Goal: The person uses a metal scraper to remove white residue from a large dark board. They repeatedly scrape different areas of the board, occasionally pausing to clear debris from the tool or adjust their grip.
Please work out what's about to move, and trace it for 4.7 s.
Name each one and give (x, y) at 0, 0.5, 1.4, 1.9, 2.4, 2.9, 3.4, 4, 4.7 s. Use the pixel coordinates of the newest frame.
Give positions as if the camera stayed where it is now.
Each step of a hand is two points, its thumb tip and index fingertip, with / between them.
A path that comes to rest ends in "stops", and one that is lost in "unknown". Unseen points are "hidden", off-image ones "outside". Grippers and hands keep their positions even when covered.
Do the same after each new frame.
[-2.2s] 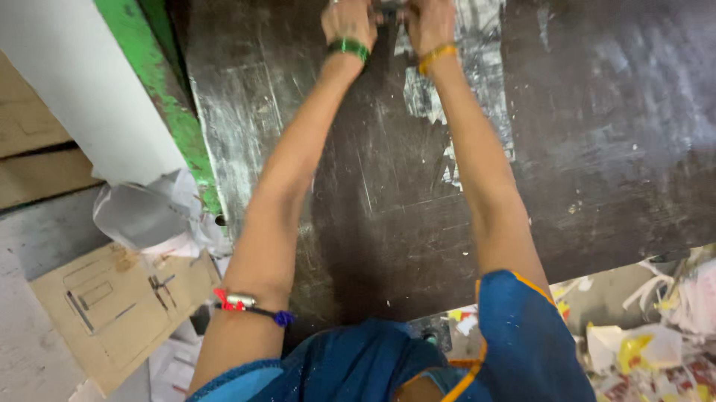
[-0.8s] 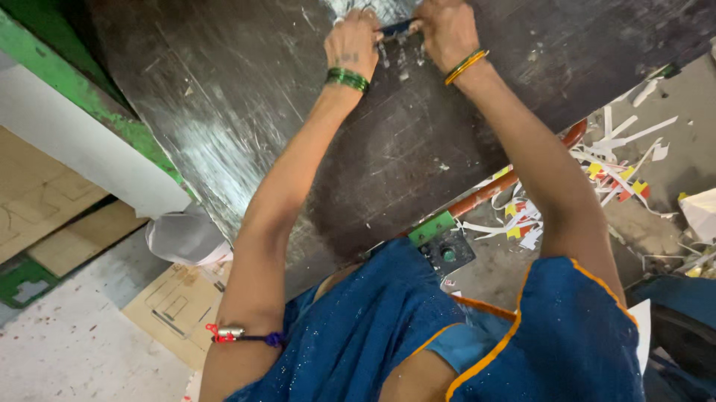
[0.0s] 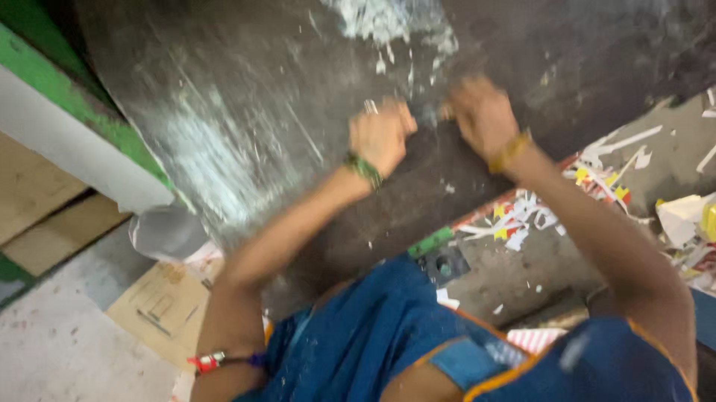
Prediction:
flat blue metal scraper blade: (427, 116) (414, 23) (382, 90) (373, 105) outside (461, 45) (585, 20) (582, 37) (579, 49)
left hand: (403, 120)/(403, 118) (392, 31)/(389, 30) (367, 83)/(358, 87) (358, 84)/(348, 82) outside (398, 118)/(380, 61) (432, 164)/(436, 135) stops
right hand: (454, 106)/(445, 104) (443, 18)/(443, 19) (412, 77)/(401, 77) (394, 77)/(392, 75) outside (499, 65)/(498, 58) (588, 34)/(600, 21) (575, 71)/(592, 53) (566, 96)/(581, 76)

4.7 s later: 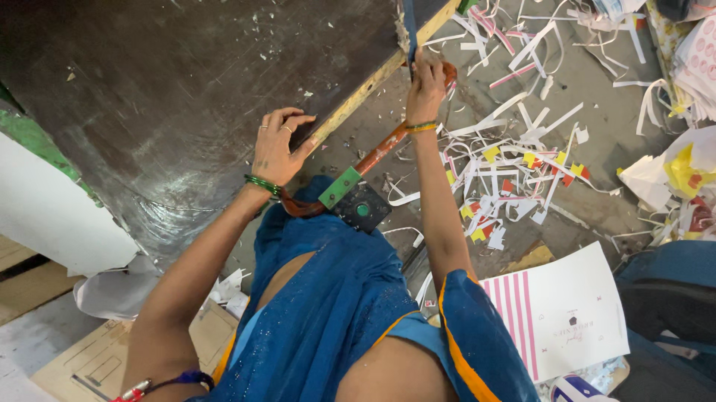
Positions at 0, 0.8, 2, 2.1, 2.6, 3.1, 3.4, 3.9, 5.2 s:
flat blue metal scraper blade: (409, 28) (456, 43) (397, 90) (383, 82) (372, 86) (402, 62) (388, 59) (435, 71) (382, 51)
left hand: (314, 140)/(309, 118) (313, 143)/(310, 119) (366, 129)/(368, 136) (360, 126)/(363, 134) (361, 131)/(362, 140) (381, 150)/(375, 142) (331, 162)/(330, 149) (305, 137)/(306, 128) (298, 131)/(298, 122)
right hand: (420, 69)/(419, 48) (455, 65)/(455, 52) (415, 75)/(423, 84) (433, 50)/(436, 46) (442, 81)/(469, 62) (410, 82)/(391, 104) (401, 75)/(390, 98) (434, 107)/(433, 96) (409, 82)/(390, 52)

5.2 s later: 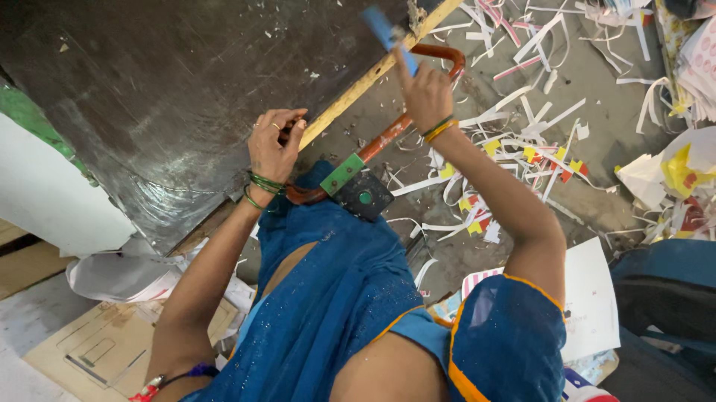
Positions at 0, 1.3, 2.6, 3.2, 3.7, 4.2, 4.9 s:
flat blue metal scraper blade: (393, 42) outside (511, 6) (463, 90) outside outside (529, 0)
left hand: (303, 124)/(304, 114) (308, 124)/(309, 114) (318, 129)/(318, 118) stops
right hand: (418, 76)/(401, 44) (500, 15)/outside (512, 14)/(499, 21) (478, 92)/(473, 107) (504, 20)/(506, 1) (538, 100)/(532, 96) (538, 20)/(535, 23)

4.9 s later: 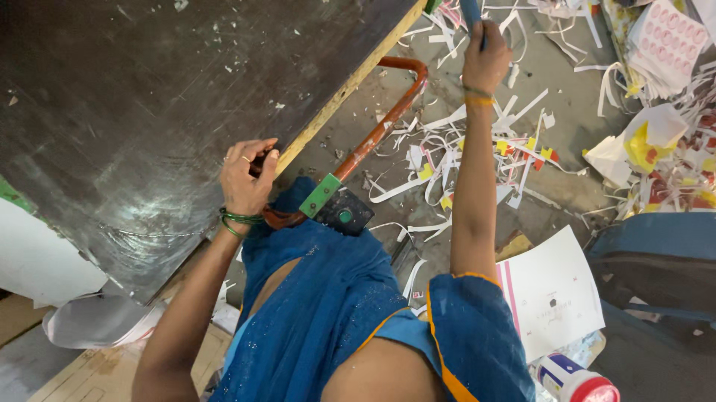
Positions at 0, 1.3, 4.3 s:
flat blue metal scraper blade: (471, 11) (318, 113) (123, 14)
left hand: (275, 154)/(273, 144) (268, 146)/(251, 118) (121, 35)/(119, 38)
right hand: (482, 30)/(480, 32) (356, 117)/(353, 111) outside

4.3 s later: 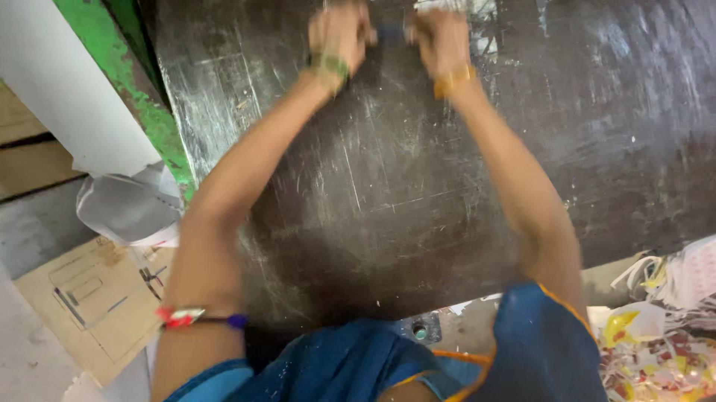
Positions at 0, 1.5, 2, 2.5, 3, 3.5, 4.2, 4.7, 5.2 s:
flat blue metal scraper blade: (389, 33) (396, 4) (391, 7) (384, 56) (376, 102) outside (300, 20) (442, 153) hidden
right hand: (424, 37)/(422, 24) outside (423, 12)/(409, 7) outside (402, 105)/(392, 100) outside (313, 25)/(315, 21) (466, 162)/(456, 158) unknown

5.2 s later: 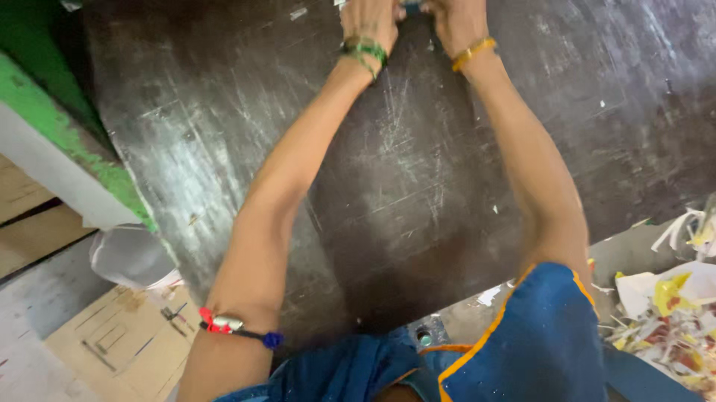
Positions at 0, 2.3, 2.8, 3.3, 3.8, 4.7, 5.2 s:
flat blue metal scraper blade: hidden (406, 93) (374, 75) outside (376, 60) (388, 39) hidden

